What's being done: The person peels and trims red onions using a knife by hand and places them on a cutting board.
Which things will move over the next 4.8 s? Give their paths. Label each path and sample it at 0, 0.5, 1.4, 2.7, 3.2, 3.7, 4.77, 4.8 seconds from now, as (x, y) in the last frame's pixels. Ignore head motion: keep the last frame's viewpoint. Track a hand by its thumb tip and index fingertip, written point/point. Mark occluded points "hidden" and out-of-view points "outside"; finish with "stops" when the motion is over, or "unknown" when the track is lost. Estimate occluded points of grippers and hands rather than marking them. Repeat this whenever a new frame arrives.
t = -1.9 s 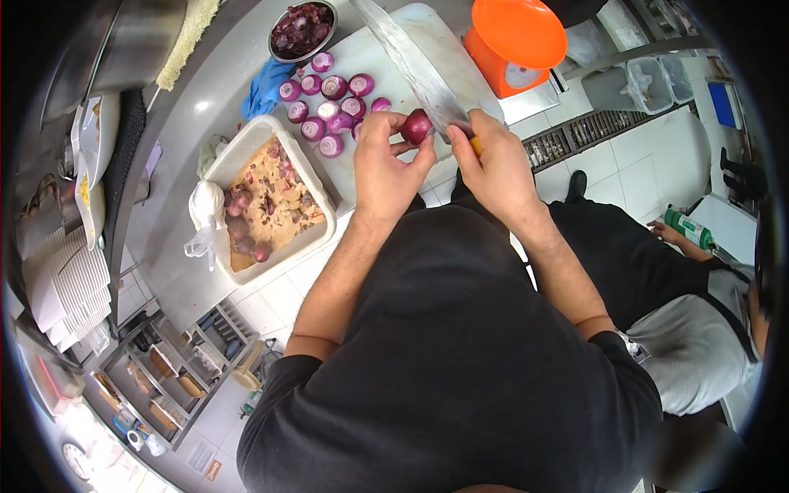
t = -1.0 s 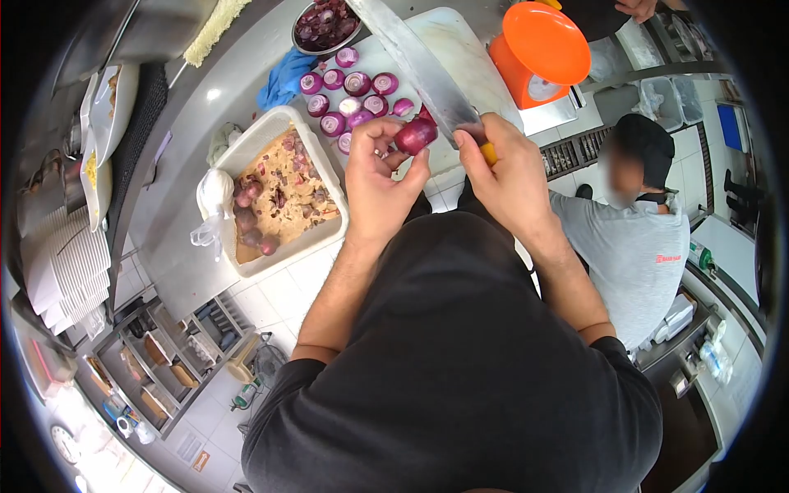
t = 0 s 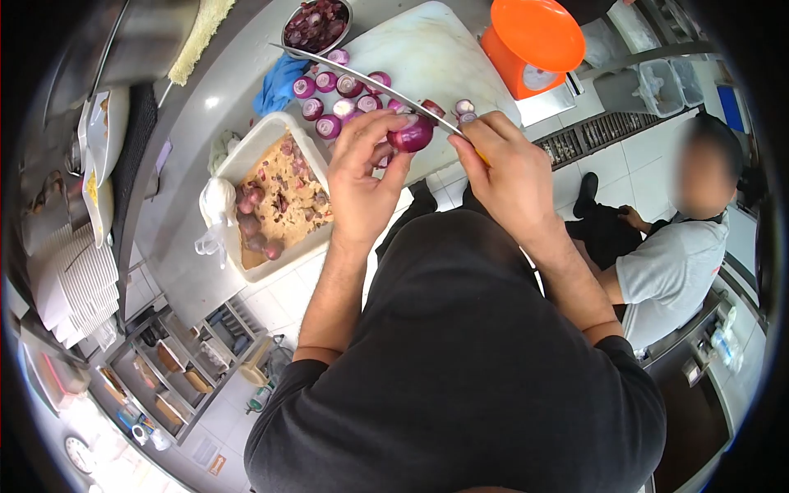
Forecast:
large knife with yellow handle: (417, 106) (456, 89) (469, 88) (467, 86) (469, 85) (489, 87) (432, 98) (432, 98)
dark purple onion: (411, 132) (409, 138) (399, 134) (411, 132) (462, 123) (435, 108) (414, 113) (413, 113)
left hand: (408, 152)/(403, 119) (412, 160)/(398, 120) (407, 155)/(386, 118) (417, 137)/(408, 124) (464, 136)/(462, 109) (441, 115)/(433, 102) (406, 105)/(405, 109) (405, 105)/(404, 109)
right hand: (458, 143)/(466, 133) (451, 139)/(482, 133) (453, 121)/(463, 123) (465, 108)/(488, 110) (485, 109)/(496, 115) (502, 118)/(514, 128) (459, 126)/(475, 127) (458, 127)/(474, 127)

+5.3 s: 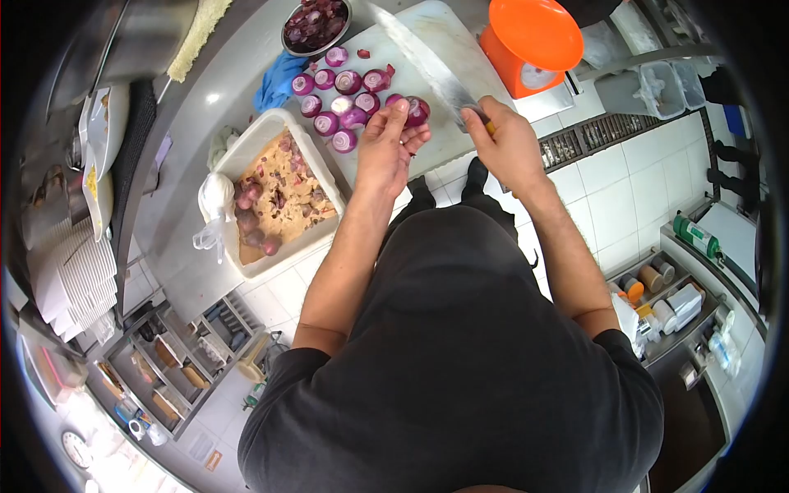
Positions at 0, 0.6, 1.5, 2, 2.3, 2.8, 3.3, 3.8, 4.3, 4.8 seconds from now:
large knife with yellow handle: (446, 86) (442, 86) (466, 81) (479, 80) (478, 87) (500, 107) (499, 113) (507, 136) (485, 146) (453, 148)
dark purple onion: (412, 112) (417, 114) (404, 125) (412, 139) (413, 137) (405, 140) stops
bunch of onion peels and trimmings: (456, 105) (456, 105) (456, 105) (456, 105) (456, 105) (456, 105) (456, 105) (456, 105) (458, 104) (380, 44)
left hand: (399, 104)/(406, 108) (418, 111)/(410, 105) (392, 122)/(408, 100) (407, 153)/(409, 121) (411, 152)/(412, 124) (408, 148)/(402, 128) (389, 85)/(384, 70) (381, 55)/(380, 51) (442, 117)/(444, 91) (446, 106)/(452, 81)
right hand: (465, 115)/(481, 121) (438, 116)/(474, 122) (462, 110)/(490, 117) (473, 105)/(499, 110) (487, 117)/(503, 126) (511, 139)/(520, 142) (512, 144)/(520, 149) (518, 165)/(525, 175) (494, 174)/(502, 181) (458, 164)/(469, 169)

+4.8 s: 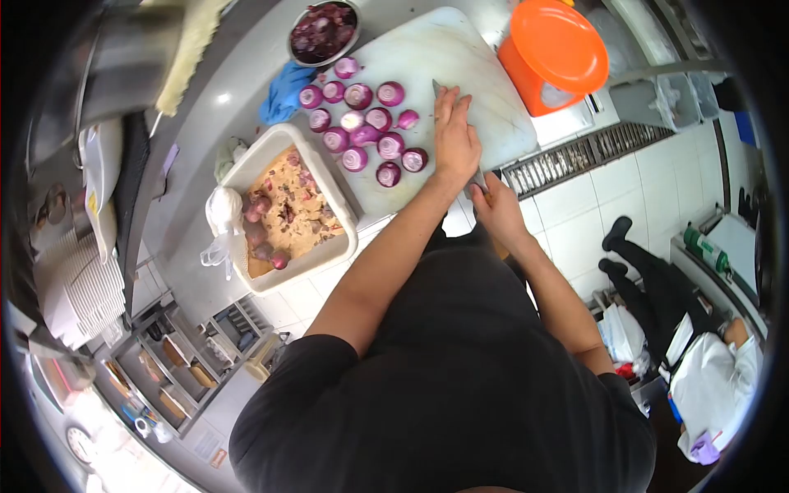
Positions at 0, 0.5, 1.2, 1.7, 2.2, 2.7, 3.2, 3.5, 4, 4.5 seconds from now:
large knife with yellow handle: (469, 170) (405, 93) (482, 140) (417, 147) (416, 149) (467, 142) (480, 155) (494, 148) (498, 157) (498, 168)
brownish red onion: (255, 233) (255, 233) (255, 233) (255, 233) (255, 233) (254, 231) (257, 227) (331, 137) (461, 141) (461, 139)
bunch of onion peels and trimmings: (394, 59) (329, 18) hidden hidden hidden hidden hidden hidden hidden hidden
left hand: (462, 126)/(469, 99) (322, 28)/(319, 15) (304, 45)/(304, 32) (241, 202)/(231, 192) (260, 256)/(253, 246) (257, 228)/(251, 240) (251, 234)/(253, 224) (331, 147)/(328, 122) (467, 159)/(457, 131) (472, 157)/(464, 138)
right hand: (473, 187)/(484, 192) (416, 116)/(430, 115) (491, 173)/(501, 158) (419, 182)/(426, 166) (433, 179)/(433, 161) (488, 173)/(493, 156) (500, 184)/(503, 174) (510, 179)/(516, 173) (519, 202)/(528, 193) (520, 215)/(526, 206)

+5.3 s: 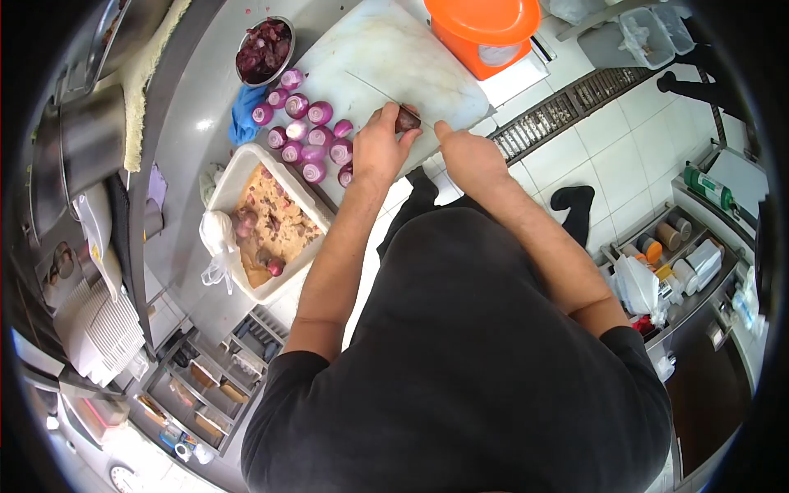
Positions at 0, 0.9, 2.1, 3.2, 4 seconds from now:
large knife with yellow handle: (417, 117) (413, 110) (432, 135) (409, 107) (439, 106)
left hand: (420, 133)/(405, 113) (414, 129)/(394, 105) (422, 137)/(404, 117) (409, 124)/(392, 113) (401, 147)/(388, 117)
right hand: (452, 148)/(447, 138) (442, 142)/(439, 131) (467, 174)/(472, 164) (432, 143)/(438, 132) (450, 136)/(463, 130)

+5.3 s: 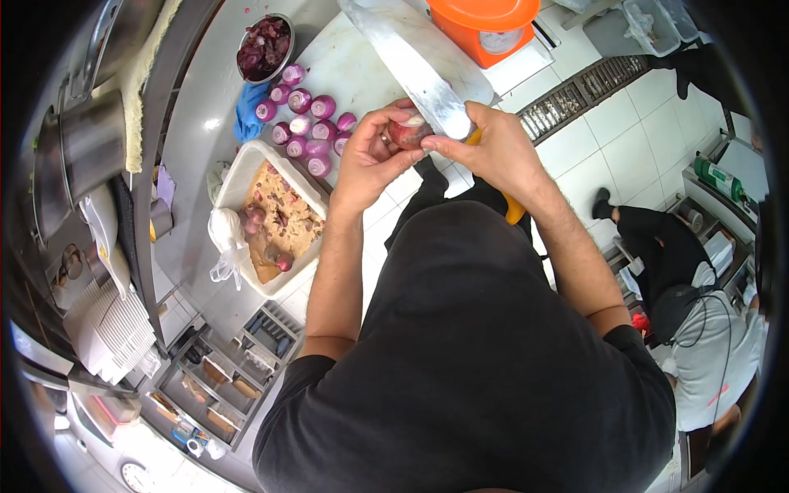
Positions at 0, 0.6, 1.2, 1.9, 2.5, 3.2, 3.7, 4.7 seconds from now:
large knife with yellow handle: (435, 99) (432, 94) (429, 84) (438, 89) (432, 88) (417, 92) (434, 81) (400, 89)
brownish red onion: (408, 132) (411, 128) (410, 122) (405, 118) (411, 120) (392, 117) (369, 113) (380, 124)
left hand: (420, 157)/(408, 113) (416, 146)/(412, 108) (417, 134)/(406, 101) (421, 136)/(404, 101) (416, 129)/(402, 99) (401, 125)/(381, 104) (388, 124)/(366, 102) (396, 141)/(381, 104)
right hand: (430, 147)/(456, 130) (429, 133)/(444, 134) (427, 119)/(451, 118) (428, 132)/(448, 121) (419, 133)/(439, 124) (417, 134)/(429, 134) (428, 116)/(454, 118) (398, 135)/(441, 116)

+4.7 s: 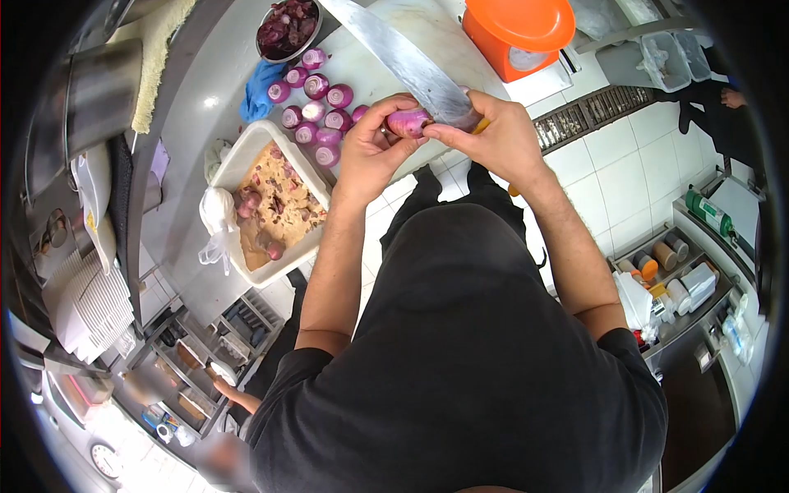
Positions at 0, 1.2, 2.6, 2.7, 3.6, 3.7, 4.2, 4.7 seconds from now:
large knife with yellow handle: (434, 91) (436, 94) (443, 86) (438, 87) (419, 106) (419, 107) (426, 111) (423, 102)
brownish red onion: (408, 122) (408, 118) (402, 110) (398, 111) (407, 133) stops
left hand: (420, 141)/(412, 103) (420, 139)/(412, 99) (413, 126)/(398, 97) (410, 126)/(396, 95) (414, 148)/(405, 118) (415, 151)/(406, 119) (421, 156)/(409, 125) (421, 152)/(411, 119)
right hand: (427, 136)/(469, 124) (435, 130)/(453, 132) (435, 119)/(454, 126) (435, 118)/(454, 120) (435, 146)/(467, 137) (437, 147)/(468, 136) (439, 152)/(469, 142) (428, 140)/(450, 133)

